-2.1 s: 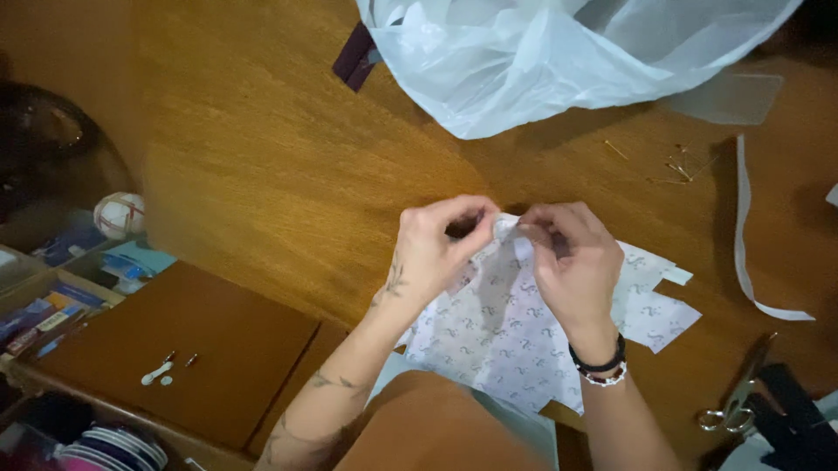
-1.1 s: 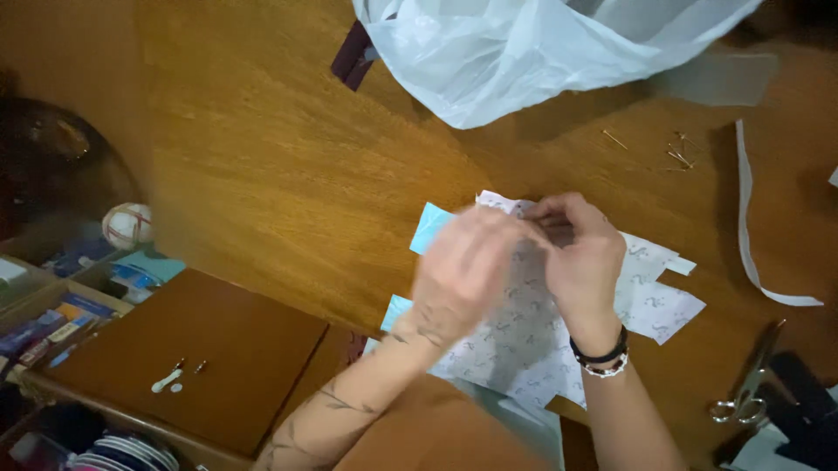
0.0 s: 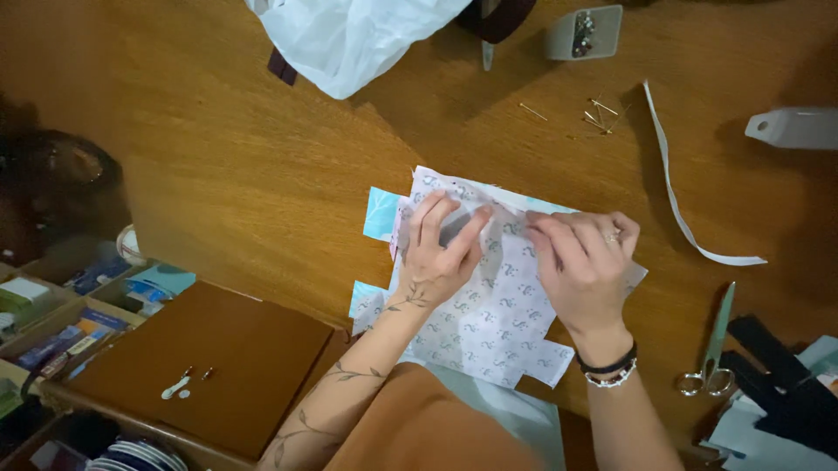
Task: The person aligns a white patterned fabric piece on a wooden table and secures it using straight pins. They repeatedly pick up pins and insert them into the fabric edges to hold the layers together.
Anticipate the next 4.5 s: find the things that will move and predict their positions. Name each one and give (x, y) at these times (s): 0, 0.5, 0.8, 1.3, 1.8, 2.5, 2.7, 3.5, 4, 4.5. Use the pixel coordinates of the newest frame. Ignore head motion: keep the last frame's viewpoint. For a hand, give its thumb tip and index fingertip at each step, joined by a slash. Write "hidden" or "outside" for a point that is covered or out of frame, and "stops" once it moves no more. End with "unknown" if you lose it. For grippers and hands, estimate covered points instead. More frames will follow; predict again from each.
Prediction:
white patterned fabric piece: (487, 275) (489, 278) (488, 277) (486, 276) (484, 284) (481, 287) (480, 283) (479, 290) stops
left hand: (470, 229)/(489, 210) (474, 230)/(489, 207) (473, 231)/(494, 208) (487, 238)/(495, 210) (502, 251)/(488, 218) (520, 280)/(528, 250) (526, 307)/(540, 277) (525, 321)/(542, 282) (501, 283)/(520, 260) (508, 261)/(510, 230)
right hand: (536, 223)/(534, 222) (543, 217)/(537, 212) (544, 214)/(543, 210) (560, 223)/(579, 215) (555, 377)/(575, 372) (553, 377)/(560, 378) (552, 376)/(558, 376) (561, 365)/(580, 358) (538, 264)/(530, 256) (530, 220)/(540, 197)

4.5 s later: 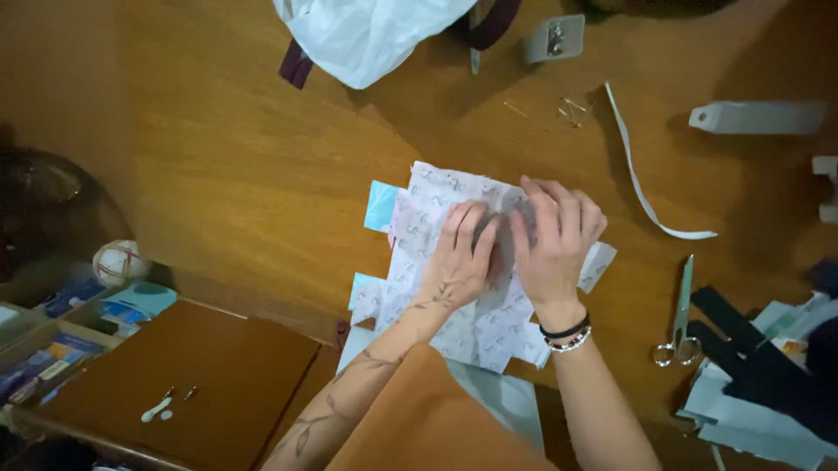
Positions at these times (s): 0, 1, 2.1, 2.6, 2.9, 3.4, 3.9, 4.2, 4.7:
straight pin: (570, 116) (570, 116) (570, 116) (570, 116) (570, 116) (570, 116) (563, 122) (552, 147) (533, 189)
left hand: (498, 245)/(499, 216) (499, 245)/(499, 205) (471, 214)/(466, 182) (508, 244)/(492, 177) (487, 236)/(490, 183) (502, 245)/(511, 201) stops
right hand: (517, 204)/(525, 182) (529, 197)/(506, 192) (439, 209)/(428, 180) (451, 209)/(445, 183) (461, 205)/(462, 185) (557, 149)/(579, 136) (560, 119)/(572, 121) (568, 119)/(571, 118) (548, 193)/(546, 188)

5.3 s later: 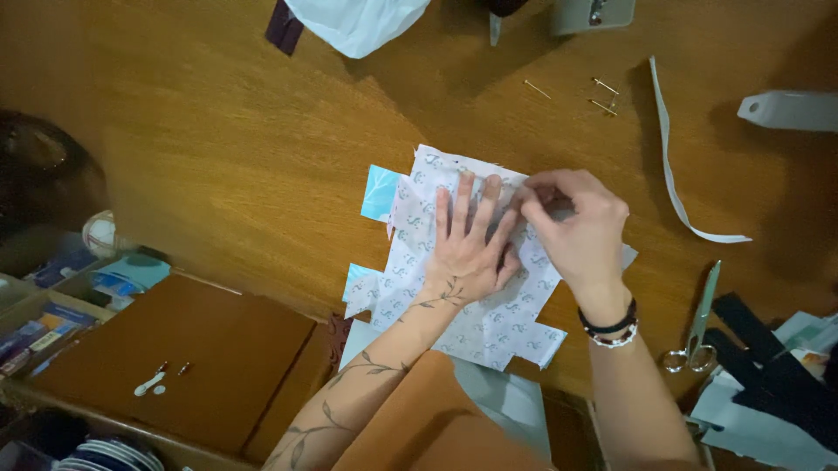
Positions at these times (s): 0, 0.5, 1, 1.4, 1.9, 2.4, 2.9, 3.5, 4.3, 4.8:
left hand: (510, 244)/(521, 204) (509, 244)/(519, 192) (495, 168)/(490, 159) (488, 163)/(488, 166) (481, 171)/(486, 174) (485, 175)/(490, 171) (485, 179)/(486, 180) (494, 175)/(500, 185) (507, 223)/(527, 202) (527, 268)/(544, 204)
right hand: (526, 192)/(527, 186) (527, 191)/(532, 184) (530, 195)/(529, 187) (532, 194)/(532, 188) (535, 190)/(536, 185) (528, 194)/(530, 189) (523, 190)/(525, 186) (520, 186)/(547, 181) (595, 236)/(602, 244) (541, 343)/(581, 337)

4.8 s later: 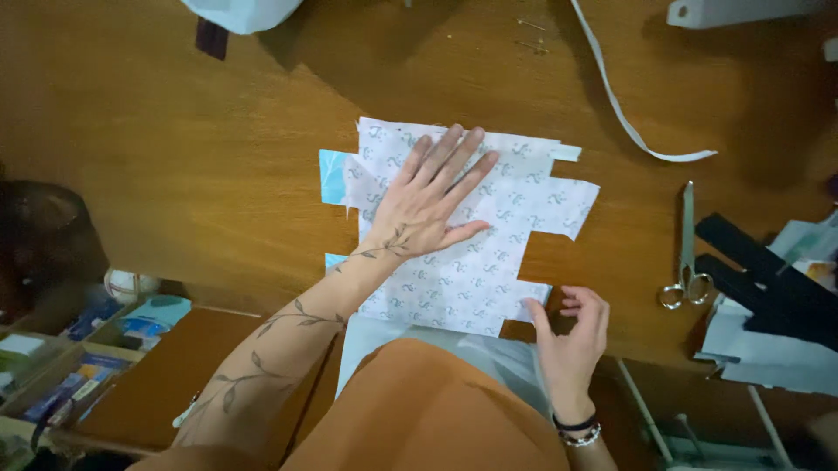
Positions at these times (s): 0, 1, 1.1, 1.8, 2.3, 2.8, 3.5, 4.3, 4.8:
straight pin: (533, 47) (533, 47) (533, 47) (533, 47) (533, 47) (533, 47) (533, 47) (533, 47) (548, 37)
left hand: (495, 223)/(497, 154) (501, 184)/(531, 144) (510, 184)/(532, 144) (451, 190)/(442, 142) (405, 209)/(371, 154) (415, 213)/(378, 155) (510, 214)/(503, 159) (539, 210)/(552, 159) (533, 209)/(546, 157)
right hand: (532, 301)/(570, 287) (532, 199)/(530, 176) (557, 191)/(561, 170) (511, 184)/(507, 154) (503, 196)/(504, 158) (502, 243)/(560, 199) (510, 241)/(564, 201) (574, 144)/(585, 120) (552, 37)/(568, 43)

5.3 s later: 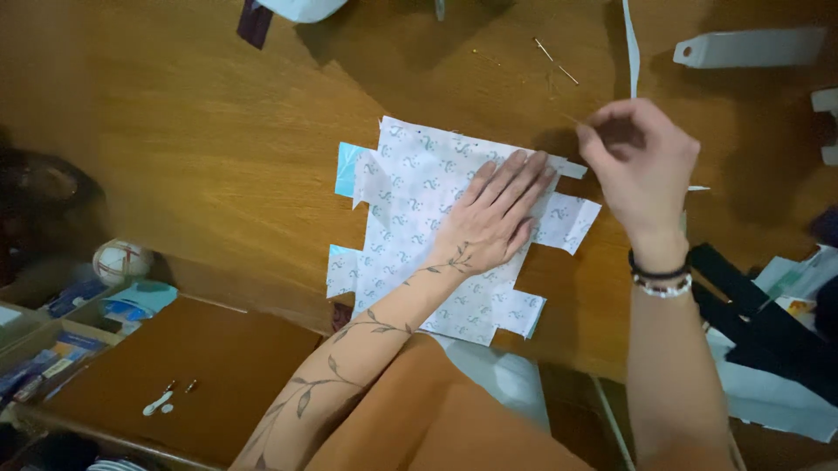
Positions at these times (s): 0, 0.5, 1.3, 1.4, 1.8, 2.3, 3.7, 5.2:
straight pin: (574, 120) (581, 155) hidden hidden hidden hidden (548, 160) (547, 166)
right hand: (582, 127)/(591, 118) (605, 155)/(597, 154) (588, 159)/(579, 167) (587, 159)/(580, 165) (586, 159)/(580, 162) (592, 162)/(587, 162) (560, 172)/(556, 164) (562, 174)/(557, 164)

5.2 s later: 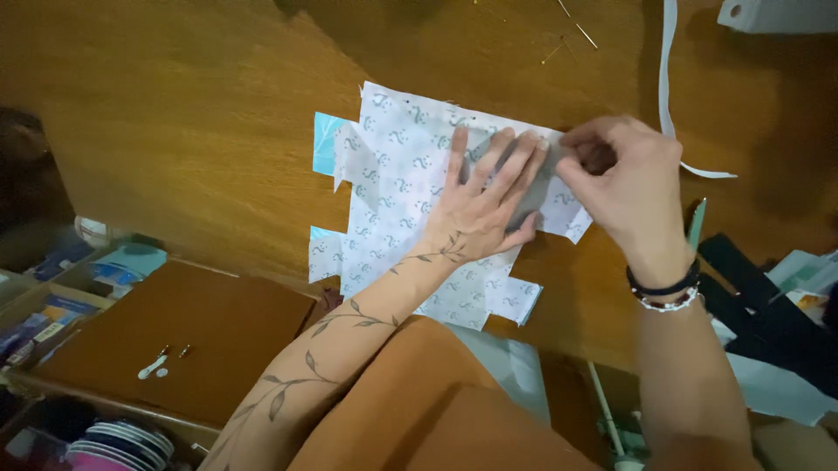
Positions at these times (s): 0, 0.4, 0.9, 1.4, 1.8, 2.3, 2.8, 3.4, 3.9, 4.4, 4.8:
white patterned fabric piece: (439, 209) (439, 209) (438, 210) (437, 209) (437, 209) (436, 210) (436, 211) (440, 213) (443, 216) (442, 229) (439, 225)
left hand: (539, 211)/(547, 148) (541, 212)/(549, 147) (538, 214)/(546, 149) (536, 216)/(538, 158) (528, 215)/(513, 190) (528, 214)/(511, 195) (529, 216)/(511, 199) (532, 217)/(515, 194) (545, 217)/(562, 149) (502, 208)/(521, 161) (424, 212)/(430, 154)
right hand: (572, 156)/(567, 145) (576, 162)/(567, 147) (578, 158)/(568, 145) (568, 150)/(562, 143) (563, 144)/(557, 139) (558, 142)/(572, 142) (575, 148)/(585, 160) (566, 141)/(598, 147) (621, 166)/(634, 166) (564, 210)/(567, 196) (453, 197)/(492, 149)

